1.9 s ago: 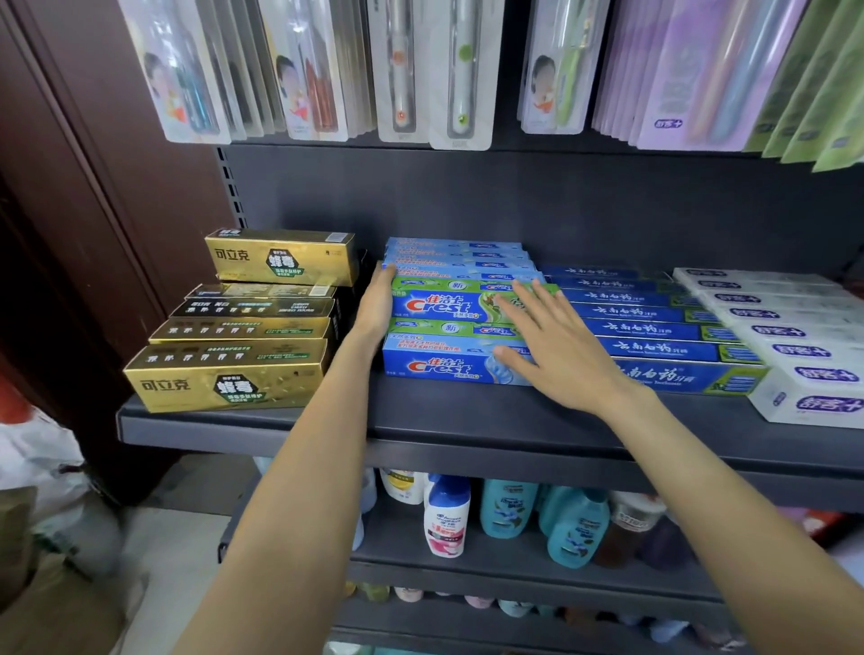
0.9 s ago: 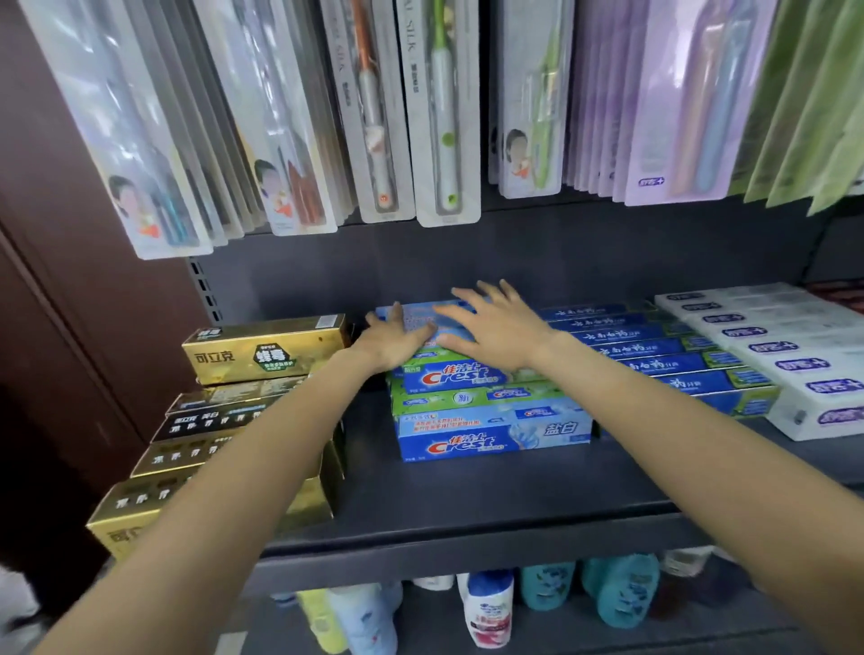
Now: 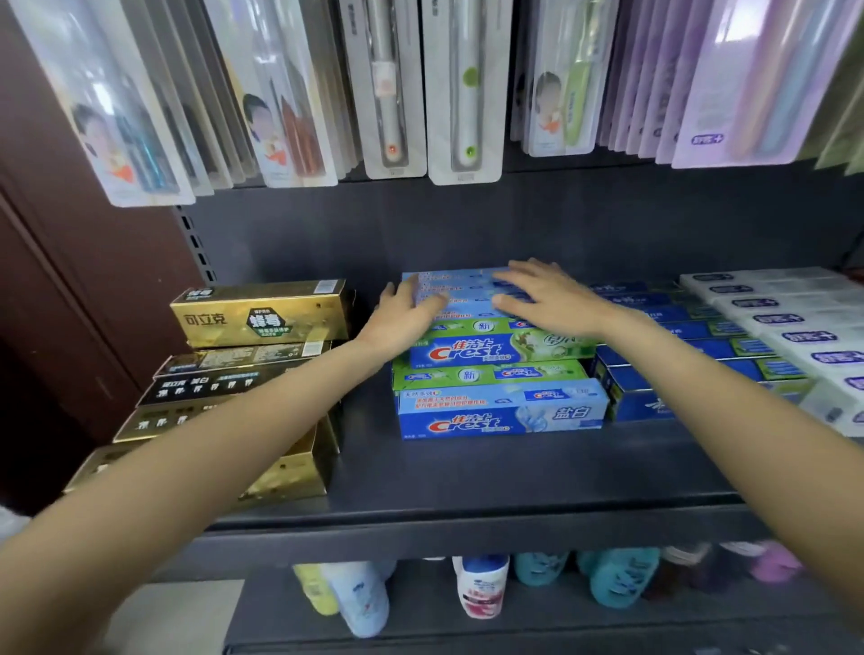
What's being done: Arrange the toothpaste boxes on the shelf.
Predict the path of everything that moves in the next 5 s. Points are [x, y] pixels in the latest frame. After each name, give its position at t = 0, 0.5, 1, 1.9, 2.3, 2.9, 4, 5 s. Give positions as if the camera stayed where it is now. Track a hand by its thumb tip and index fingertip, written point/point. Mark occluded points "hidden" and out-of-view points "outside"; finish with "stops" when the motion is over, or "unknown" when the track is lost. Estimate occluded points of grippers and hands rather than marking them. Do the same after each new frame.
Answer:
left hand: [447, 292]/[420, 269] [456, 421]/[421, 309] [458, 418]/[413, 310] [468, 421]/[408, 316] [468, 364]/[396, 307] [428, 293]/[401, 287] [415, 277]/[437, 298] [424, 354]/[366, 334]
right hand: [493, 297]/[489, 271] [529, 406]/[512, 314] [523, 384]/[523, 298] [573, 411]/[591, 324] [574, 391]/[600, 301] [559, 307]/[563, 272] [524, 278]/[532, 264] [566, 410]/[554, 335]

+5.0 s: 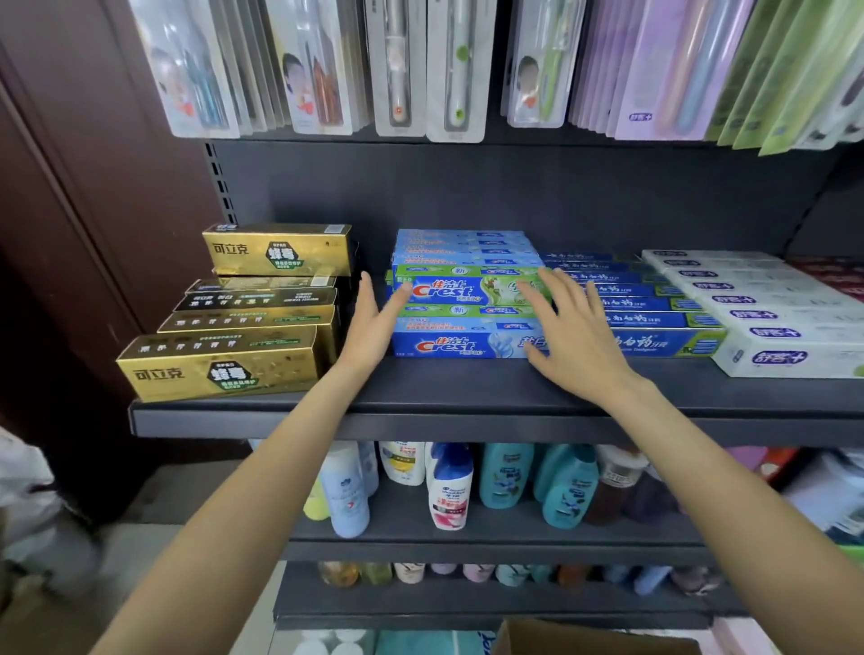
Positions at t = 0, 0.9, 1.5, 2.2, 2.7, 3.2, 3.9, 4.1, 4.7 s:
stack of gold toothpaste boxes: [254, 308] [254, 308] [254, 308] [254, 308] [254, 308] [267, 306] [264, 296] [268, 293] [320, 292]
left hand: [413, 286]/[366, 274] [381, 242]/[418, 267] [410, 249]/[435, 275] [410, 277]/[436, 293] [343, 403]/[337, 316] [240, 371]/[243, 308] [209, 247]/[210, 232] [232, 245]/[238, 221] [280, 239]/[277, 226]
right hand: [527, 343]/[521, 280] [480, 351]/[493, 269] [517, 347]/[543, 260] [523, 343]/[564, 271] [392, 361]/[405, 298] [283, 357]/[307, 286] [221, 331]/[257, 256] [222, 332]/[263, 258] [285, 330]/[329, 271]

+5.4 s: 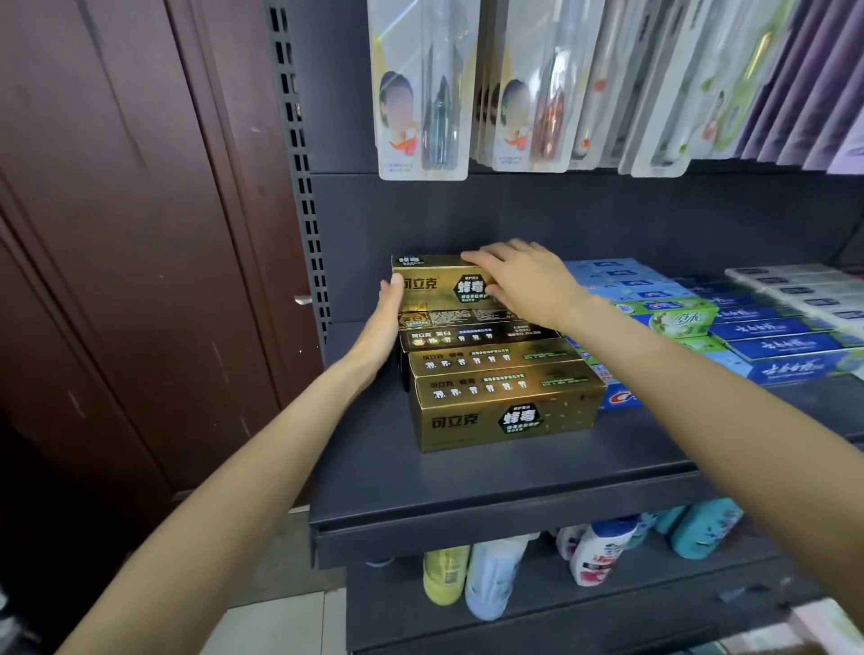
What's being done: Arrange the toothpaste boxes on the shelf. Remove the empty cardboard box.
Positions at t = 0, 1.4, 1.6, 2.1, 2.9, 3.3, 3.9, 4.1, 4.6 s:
stack of gold toothpaste boxes: [479, 346] [465, 332] [462, 330] [460, 328] [404, 331] [404, 331] [404, 331] hidden hidden
left hand: [411, 267]/[405, 278] [470, 418]/[422, 330] [469, 417]/[395, 333] [476, 423]/[428, 335] [638, 401]/[619, 360] [642, 386]/[629, 359] [800, 648]/[764, 610] outside outside
right hand: [489, 284]/[467, 246] [565, 405]/[562, 350] [568, 402]/[564, 347] [567, 402]/[562, 344] [783, 391]/[761, 355] [787, 394]/[770, 346] outside outside outside

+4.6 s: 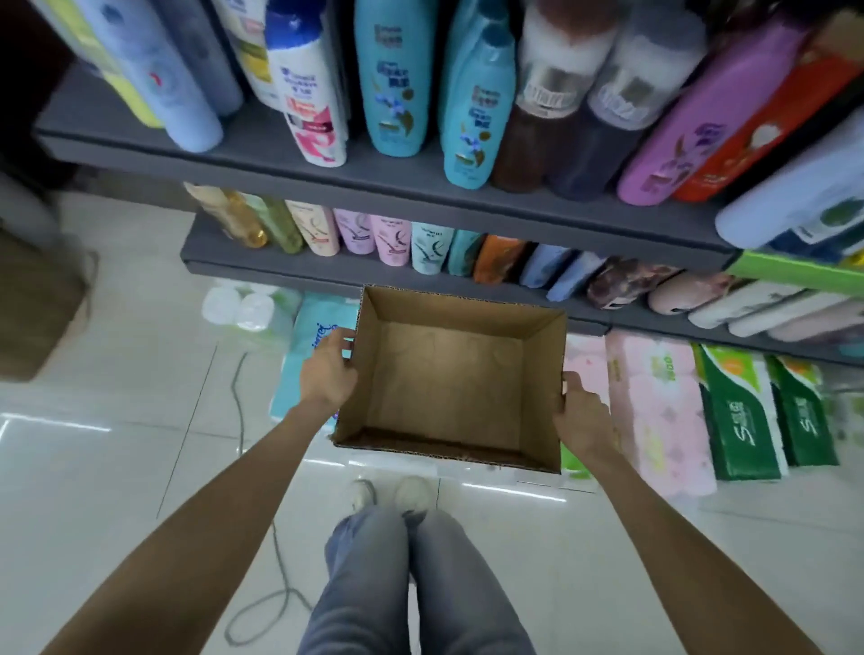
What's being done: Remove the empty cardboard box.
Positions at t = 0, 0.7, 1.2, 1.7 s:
empty brown cardboard box: [452, 381] [213, 629] outside outside
left hand: [345, 363]/[354, 336] outside outside outside
right hand: [562, 395]/[565, 379] [251, 552]/[235, 525] outside outside

